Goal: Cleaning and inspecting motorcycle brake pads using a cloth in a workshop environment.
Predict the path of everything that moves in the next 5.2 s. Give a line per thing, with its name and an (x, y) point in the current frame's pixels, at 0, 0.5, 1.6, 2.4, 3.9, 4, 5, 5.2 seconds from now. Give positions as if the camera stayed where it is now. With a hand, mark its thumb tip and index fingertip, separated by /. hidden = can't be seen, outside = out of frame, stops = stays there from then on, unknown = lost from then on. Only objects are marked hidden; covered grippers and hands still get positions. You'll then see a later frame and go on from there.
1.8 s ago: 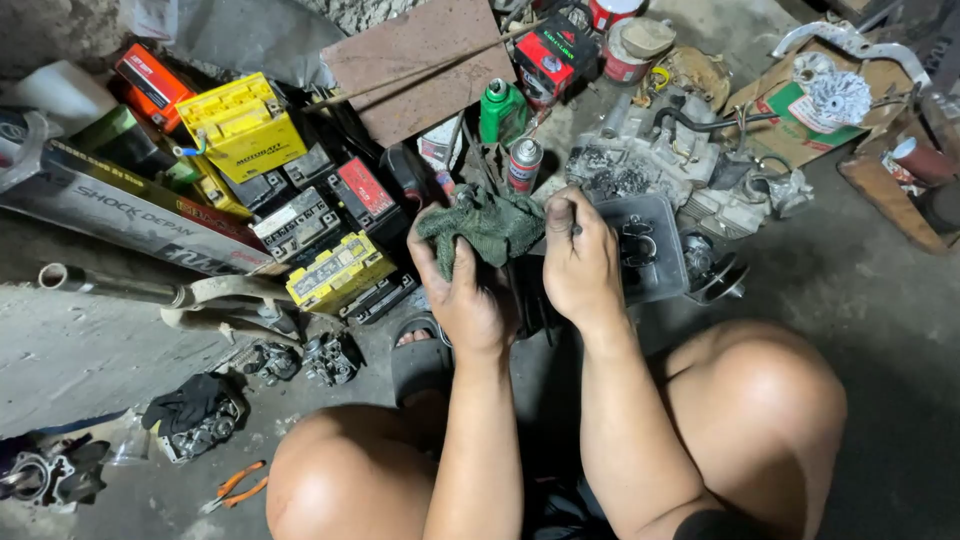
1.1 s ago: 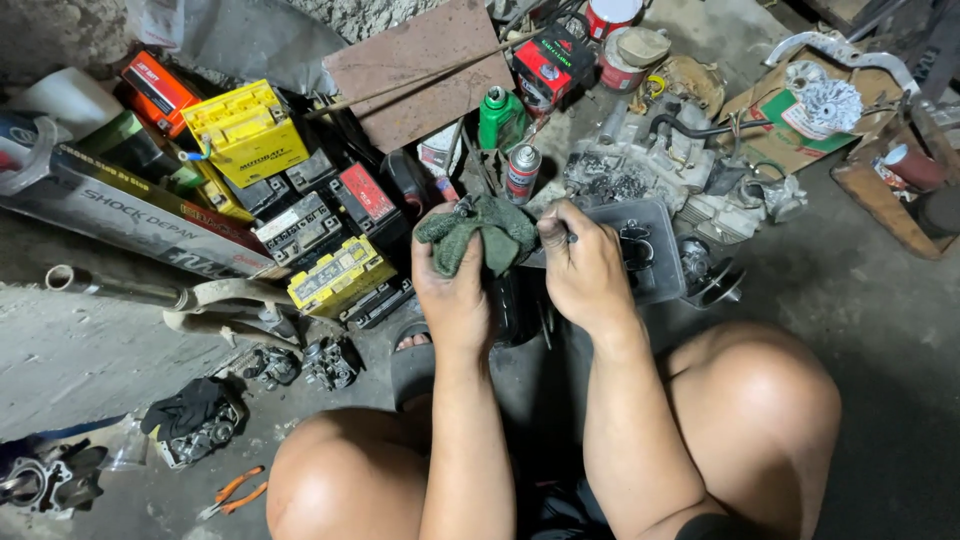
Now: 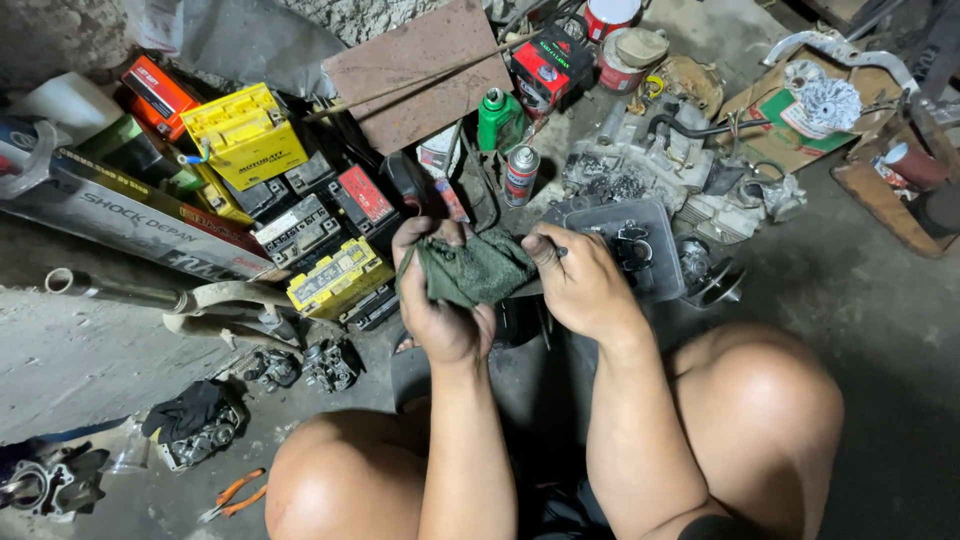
dark green cloth: (474, 268) (476, 250) (477, 288) (473, 257) (464, 231) (458, 232) (475, 232) (476, 237)
curved metal brake caliper bracket: (528, 288) (525, 277) (528, 300) (519, 282) (504, 284) (499, 285) (515, 276) (509, 286)
left hand: (415, 255)/(418, 223) (412, 227)/(444, 209) (418, 239)/(429, 244) (402, 222)/(413, 228) (463, 224)/(452, 237) (444, 224)/(442, 244) (473, 235)/(456, 227) (456, 232)/(442, 232)
right hand: (530, 227)/(536, 268) (537, 223)/(544, 257) (544, 231)/(544, 280) (543, 219)/(540, 250) (529, 241)/(526, 262) (524, 241)/(521, 260) (554, 234)/(550, 275) (536, 247)/(537, 274)

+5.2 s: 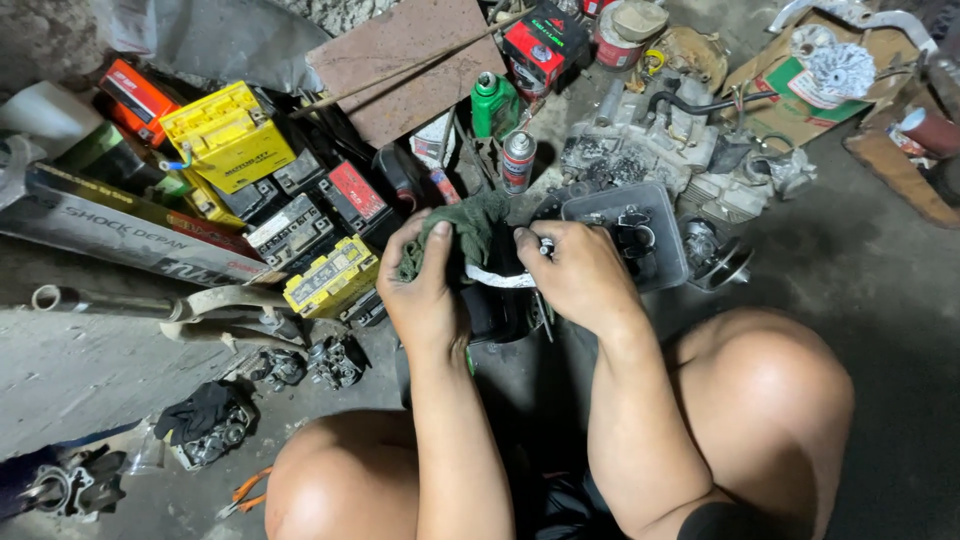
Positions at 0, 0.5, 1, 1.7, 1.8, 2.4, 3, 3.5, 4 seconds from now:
dark green cloth: (466, 229) (456, 218) (466, 226) (484, 233) (484, 238) (464, 238) (484, 248) (487, 238) (494, 229)
left hand: (445, 225)/(431, 226) (433, 218)/(430, 218) (452, 225)/(443, 231) (440, 232)/(439, 231) (443, 235)/(442, 235) (420, 237)/(406, 197) (456, 237)/(458, 222) (443, 234)/(444, 206) (462, 236)/(470, 215)
right hand: (529, 237)/(532, 265) (540, 220)/(531, 257) (542, 217)/(548, 257) (534, 211)/(533, 259) (536, 206)/(531, 255) (533, 218)/(543, 274) (554, 204)/(550, 264) (540, 204)/(533, 258) (544, 197)/(531, 251)

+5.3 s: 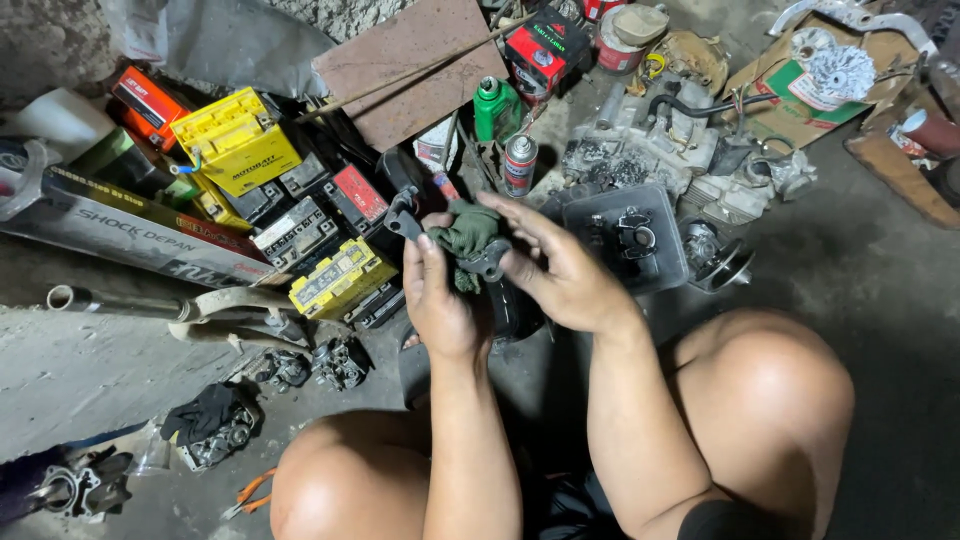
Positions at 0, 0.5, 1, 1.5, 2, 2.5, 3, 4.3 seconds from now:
dark green cloth: (470, 237) (491, 226) (449, 242) (436, 252) (472, 294) (508, 283) (506, 265) (500, 267)
curved metal brake caliper bracket: (458, 255) (493, 224) (436, 233) (400, 229) (520, 251) (542, 249) (584, 222) (556, 242)
left hand: (423, 242)/(436, 219) (486, 290)/(426, 212) (478, 206)/(478, 219) (438, 232)/(438, 228) (496, 282)/(508, 284) (539, 283)/(531, 310) (540, 287)/(516, 245) (537, 280)/(514, 244)
right hand: (492, 258)/(478, 198) (534, 206)/(524, 177) (497, 243)/(479, 215) (485, 255)/(473, 226) (496, 292)/(490, 197) (560, 218)/(547, 220) (663, 191)/(624, 193) (588, 200)/(564, 225)

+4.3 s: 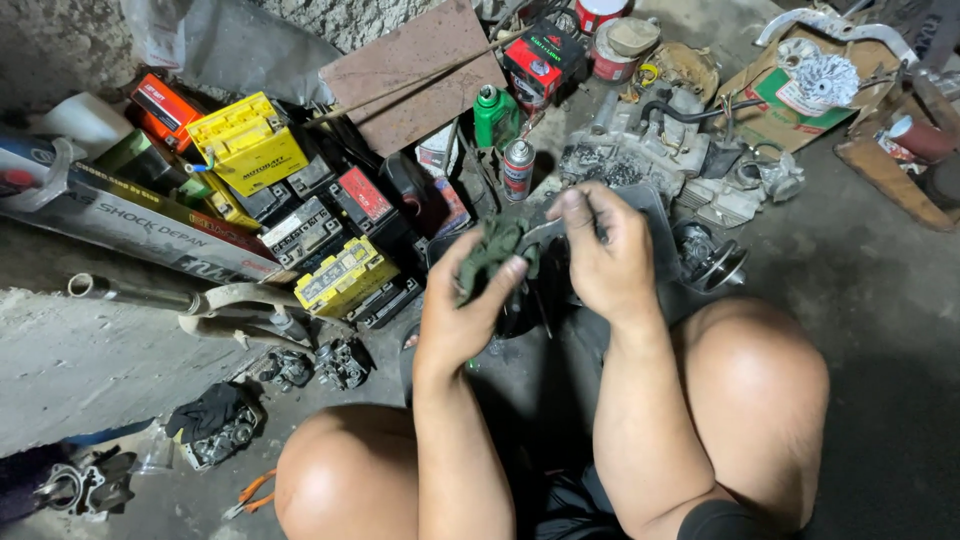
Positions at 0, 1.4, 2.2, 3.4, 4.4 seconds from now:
dark green cloth: (492, 256) (455, 246) (461, 241) (421, 249) (481, 234)
curved metal brake caliper bracket: (545, 231) (540, 212) (480, 208) (439, 247) (515, 164)
left hand: (527, 268)/(506, 235) (430, 207)/(449, 203) (473, 226)/(454, 218) (404, 274)/(420, 265) (477, 221)/(469, 196)
right hand: (573, 190)/(552, 215) (619, 184)/(575, 194) (532, 202)/(522, 203) (479, 251)/(463, 261) (559, 192)/(532, 201)

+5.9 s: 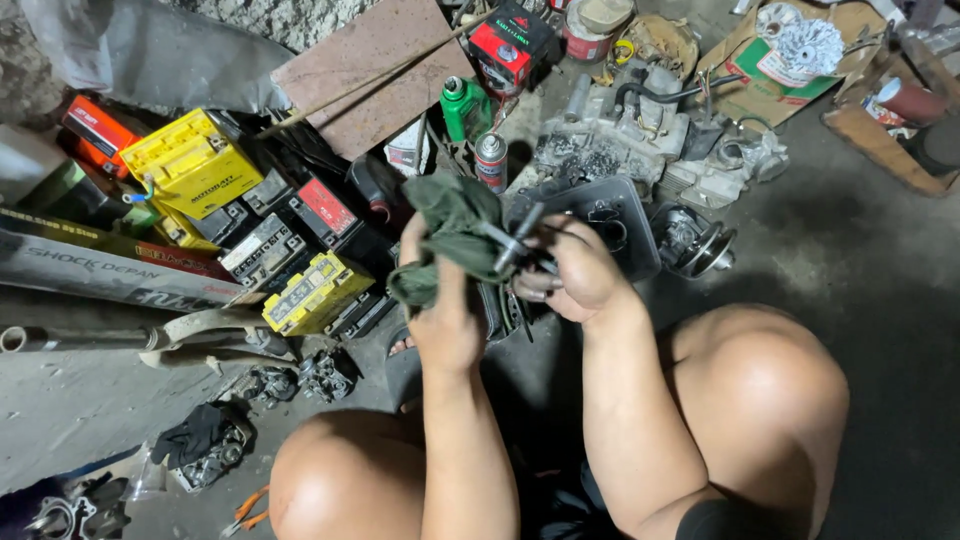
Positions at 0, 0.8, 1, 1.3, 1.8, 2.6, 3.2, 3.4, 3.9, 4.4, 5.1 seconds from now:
dark green cloth: (449, 234) (423, 271) (423, 272) (453, 272) (479, 291) (511, 291) (452, 270) (468, 289) (418, 273) (400, 280) (430, 332)
curved metal brake caliper bracket: (510, 243) (487, 298) (488, 295) (508, 292) (470, 236) (537, 226) (514, 255) (511, 294) (430, 233) (485, 298) (520, 358)
left hand: (456, 235)/(448, 206) (416, 240)/(414, 235) (412, 243)/(413, 231) (495, 265)/(480, 264) (487, 269)/(495, 294) (552, 312)/(527, 282) (455, 248)/(455, 260) (497, 278)/(483, 274) (418, 245)/(417, 240) (435, 256)/(417, 258) (473, 310)/(448, 327)
right hand: (524, 235)/(521, 242) (541, 232)/(477, 176) (561, 235)/(456, 186) (581, 229)/(469, 184) (560, 269)/(472, 172) (572, 196)/(562, 177) (544, 206)/(531, 186) (489, 251)/(465, 207) (476, 236)/(477, 246) (487, 257)/(500, 273) (524, 277)/(532, 294)

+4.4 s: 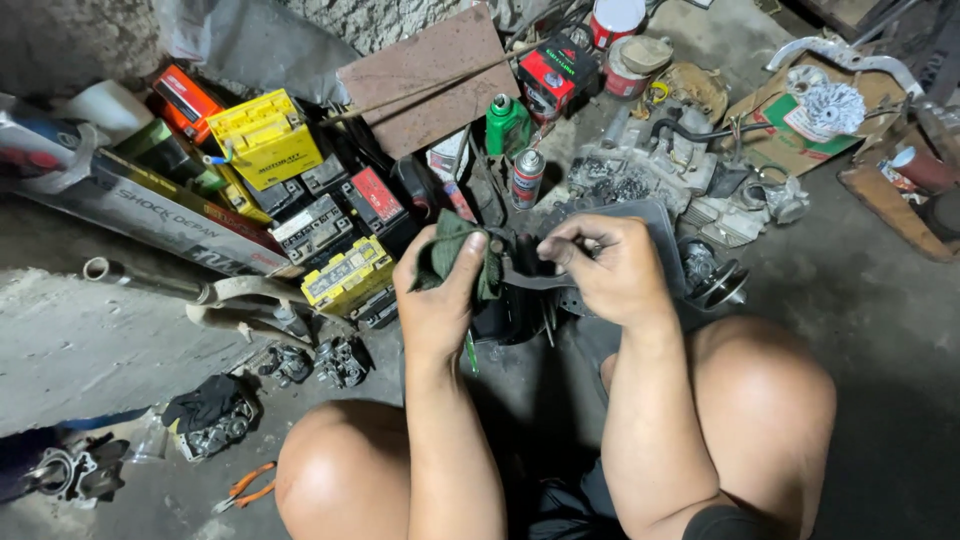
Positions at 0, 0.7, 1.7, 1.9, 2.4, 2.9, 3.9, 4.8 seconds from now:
dark green cloth: (454, 255) (480, 300) (505, 234) (514, 232) hidden hidden hidden hidden
curved metal brake caliper bracket: (528, 280) (560, 332) (535, 248) (537, 249) (560, 237) (569, 233) (542, 239) (473, 256)
left hand: (489, 237)/(472, 237) (523, 283)/(496, 298) (529, 239)/(506, 222) (551, 244)/(531, 233) (566, 265)/(538, 243) (573, 277)/(545, 251) (564, 288)/(555, 263) (412, 231)/(440, 185)
right hand: (534, 244)/(543, 261) (574, 256)/(578, 274) (595, 179)/(572, 199) (591, 183)/(569, 204) (623, 187)/(603, 200) (628, 191)/(612, 204) (598, 185)/(573, 202) (544, 204)/(521, 222)

